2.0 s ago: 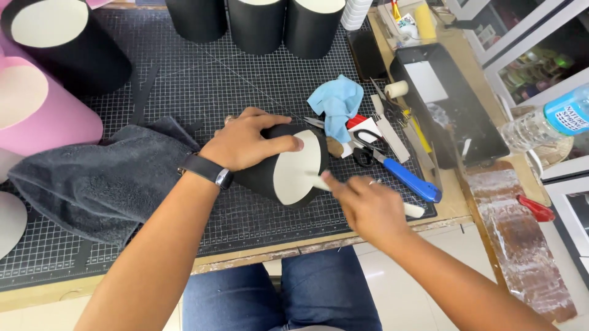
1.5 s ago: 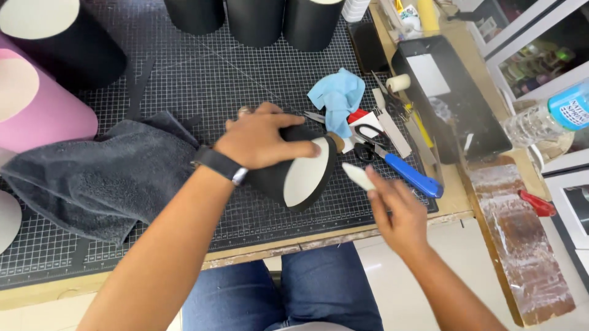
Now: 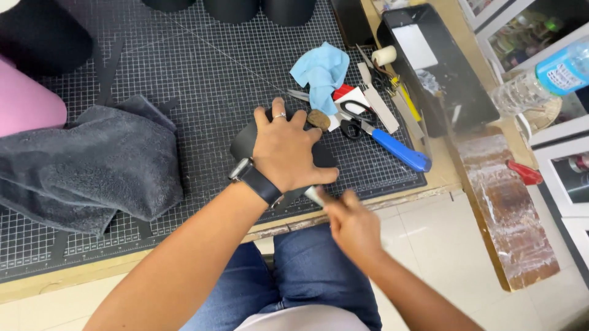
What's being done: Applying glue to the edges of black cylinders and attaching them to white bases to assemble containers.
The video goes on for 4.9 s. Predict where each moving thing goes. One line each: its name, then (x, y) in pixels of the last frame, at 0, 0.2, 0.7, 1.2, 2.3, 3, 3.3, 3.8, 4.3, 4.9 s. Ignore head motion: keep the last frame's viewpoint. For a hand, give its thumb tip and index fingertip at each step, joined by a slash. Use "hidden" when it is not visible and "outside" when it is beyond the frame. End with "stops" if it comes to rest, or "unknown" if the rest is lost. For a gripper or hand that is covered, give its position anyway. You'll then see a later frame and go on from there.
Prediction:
black cylinder container with white interior: (283, 156) (284, 154) (266, 155) (260, 146) (252, 141) (254, 142) (254, 141) (259, 146) (258, 141) (253, 131)
white bone folder: (339, 217) (334, 218) (328, 222) (345, 196) (280, 216) (281, 236) (280, 222) (345, 190) (361, 161) (361, 134)
left hand: (342, 174)/(315, 136) (340, 174)/(314, 135) (314, 176)/(299, 136) (278, 128)/(275, 99) (257, 120)/(259, 92) (265, 126)/(263, 94) (259, 125)/(259, 94) (275, 130)/(269, 99) (272, 123)/(267, 94) (263, 103)/(261, 86)
right hand: (327, 210)/(318, 196) (318, 217)/(312, 200) (313, 216)/(302, 202) (328, 194)/(306, 172) (271, 214)/(263, 185) (261, 214)/(252, 188) (270, 218)/(262, 189) (326, 187)/(303, 168) (340, 155)/(314, 137) (346, 128)/(322, 111)

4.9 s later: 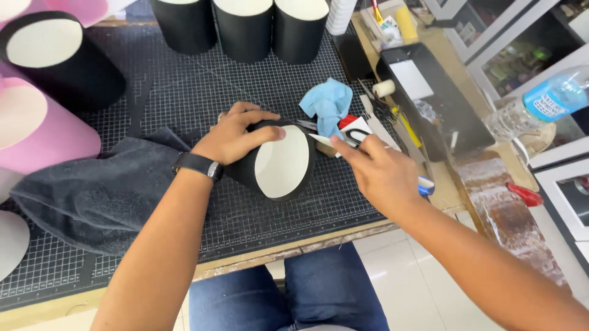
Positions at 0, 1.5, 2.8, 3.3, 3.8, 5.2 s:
black cylinder container with white interior: (272, 158) (286, 178) (285, 175) (286, 176) (286, 178) (270, 183)
white bone folder: (370, 161) (344, 109) (341, 97) (346, 97) (344, 100) (353, 130)
left hand: (283, 134)/(279, 119) (323, 200)/(288, 140) (320, 200)/(288, 138) (322, 202)/(285, 127) (323, 203)/(284, 125) (253, 141)/(247, 119)
right hand: (356, 155)/(335, 141) (306, 158)/(320, 138) (302, 147)/(310, 131) (304, 144)/(307, 120) (303, 149)/(303, 126) (337, 137)/(330, 125)

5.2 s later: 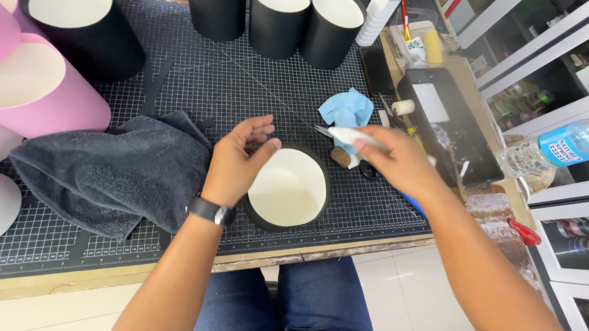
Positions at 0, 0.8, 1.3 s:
white bone folder: (379, 147) (362, 111) (358, 177)
left hand: (276, 142)/(273, 119) (289, 190)/(222, 106) (270, 185)/(252, 148)
right hand: (362, 151)/(355, 137) (335, 110)/(335, 99) (342, 173)/(341, 159)

